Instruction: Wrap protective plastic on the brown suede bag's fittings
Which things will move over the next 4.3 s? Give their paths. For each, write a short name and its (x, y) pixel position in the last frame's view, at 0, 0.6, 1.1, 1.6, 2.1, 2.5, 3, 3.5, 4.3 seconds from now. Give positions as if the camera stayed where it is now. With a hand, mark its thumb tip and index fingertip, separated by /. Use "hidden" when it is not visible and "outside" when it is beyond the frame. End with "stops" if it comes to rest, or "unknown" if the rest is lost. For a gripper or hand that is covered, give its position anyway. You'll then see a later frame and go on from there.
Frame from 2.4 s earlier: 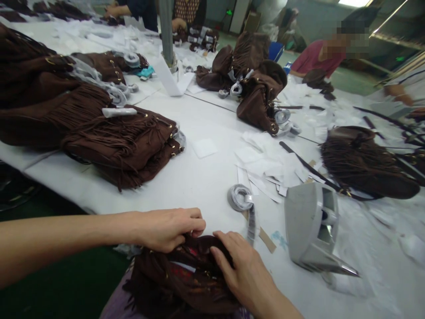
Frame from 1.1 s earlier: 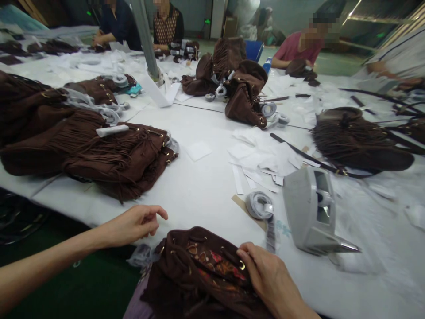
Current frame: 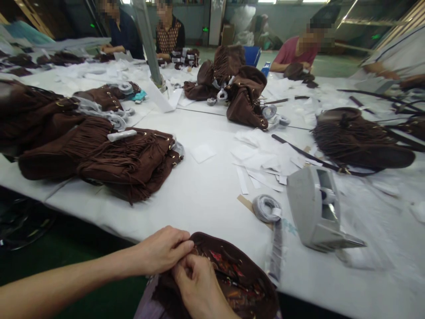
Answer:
brown suede fringed bag: (219, 279) (219, 278) (206, 284) (211, 296) (212, 280) (209, 283) (213, 284) (213, 285) (206, 298)
left hand: (193, 242)/(178, 255) (194, 227)/(183, 239) (198, 233)/(193, 232) (233, 261)/(216, 256) (196, 238)/(190, 243) (192, 240)/(179, 248) (194, 239)/(185, 248) (202, 249)/(197, 247) (186, 253)/(194, 248)
right hand: (174, 261)/(176, 281) (188, 273)/(189, 284) (227, 250)/(221, 248) (237, 252)/(238, 264) (244, 249)/(244, 260) (211, 271)/(209, 270) (171, 291)/(169, 282) (172, 300)/(164, 296) (232, 269)/(227, 259)

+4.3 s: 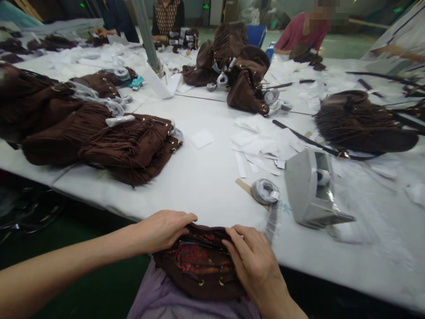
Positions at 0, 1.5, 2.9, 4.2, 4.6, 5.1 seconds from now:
brown suede fringed bag: (205, 264) (206, 263) (207, 240) (204, 241) stops
left hand: (187, 228)/(195, 225) (166, 225)/(173, 226) (201, 199)/(197, 203) (210, 202)/(198, 204) (219, 208)/(210, 211) (217, 201)/(208, 208)
right hand: (228, 241)/(224, 232) (196, 278)/(189, 279) (242, 215)/(236, 210) (209, 225)/(208, 226) (214, 218)/(207, 224) (211, 221)/(209, 233)

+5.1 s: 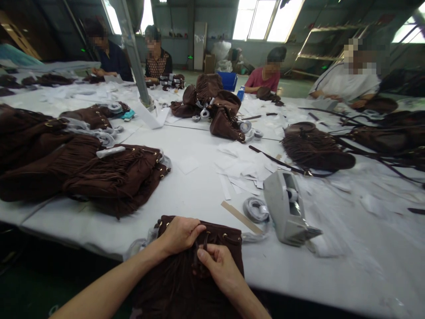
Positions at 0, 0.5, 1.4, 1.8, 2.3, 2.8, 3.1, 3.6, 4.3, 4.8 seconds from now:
brown suede fringed bag: (191, 273) (190, 272) (191, 272) (192, 273) (191, 275) (190, 284) (189, 295) (195, 296) (196, 288) (196, 285)
left hand: (203, 225)/(195, 234) (203, 230)/(193, 238) (184, 245)/(181, 235) (170, 237)/(179, 234) (172, 247)/(175, 235) (168, 268)/(173, 270) (164, 276)/(171, 266) (202, 260)/(207, 265) (201, 274)/(199, 286) (202, 280)/(198, 296)
right hand: (196, 248)/(196, 261) (198, 257)/(199, 265) (197, 257)/(201, 270) (197, 256)/(200, 269) (196, 257)/(199, 267) (196, 258)/(199, 268) (194, 271)/(192, 257) (197, 283)/(197, 255) (201, 272)/(199, 270) (199, 265)/(203, 286)

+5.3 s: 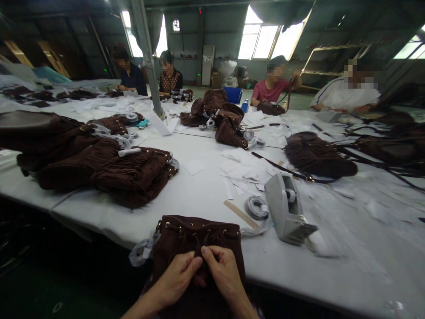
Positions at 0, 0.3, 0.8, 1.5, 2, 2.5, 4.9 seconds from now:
left hand: (204, 255)/(203, 271) (202, 244)/(205, 262) (203, 243)/(200, 257) (203, 243)/(203, 255) (204, 248)/(202, 262) (206, 251)/(206, 265) unknown
right hand: (202, 247)/(204, 266) (200, 251)/(202, 269) (199, 251)/(197, 254) (199, 251)/(198, 250) (200, 246)/(198, 250) (198, 241)/(198, 256) (194, 164)/(197, 166)

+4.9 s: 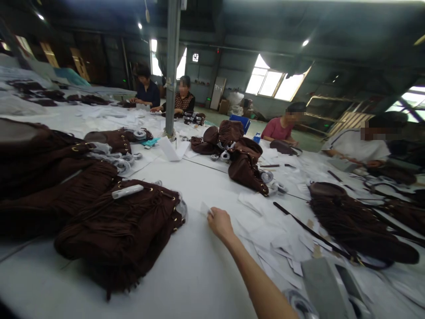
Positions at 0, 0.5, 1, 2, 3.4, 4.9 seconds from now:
white protective wrapping sheet: (207, 211) outside outside outside outside outside
right hand: (204, 214)/(206, 217) outside outside outside outside outside

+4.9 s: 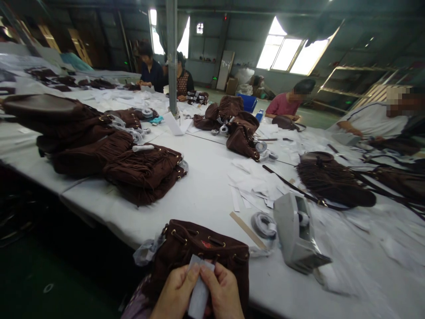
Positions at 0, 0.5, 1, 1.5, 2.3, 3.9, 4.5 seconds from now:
left hand: (201, 265)/(207, 279) (201, 268)/(206, 275) (198, 276)/(204, 259) (201, 290)/(211, 262) (205, 266)/(203, 276) unknown
right hand: (201, 263)/(197, 269) (200, 264)/(196, 264) (200, 258)/(200, 266) (206, 254)/(204, 268) (204, 254)/(198, 263) (317, 245)/(313, 249) (324, 269)/(320, 273)

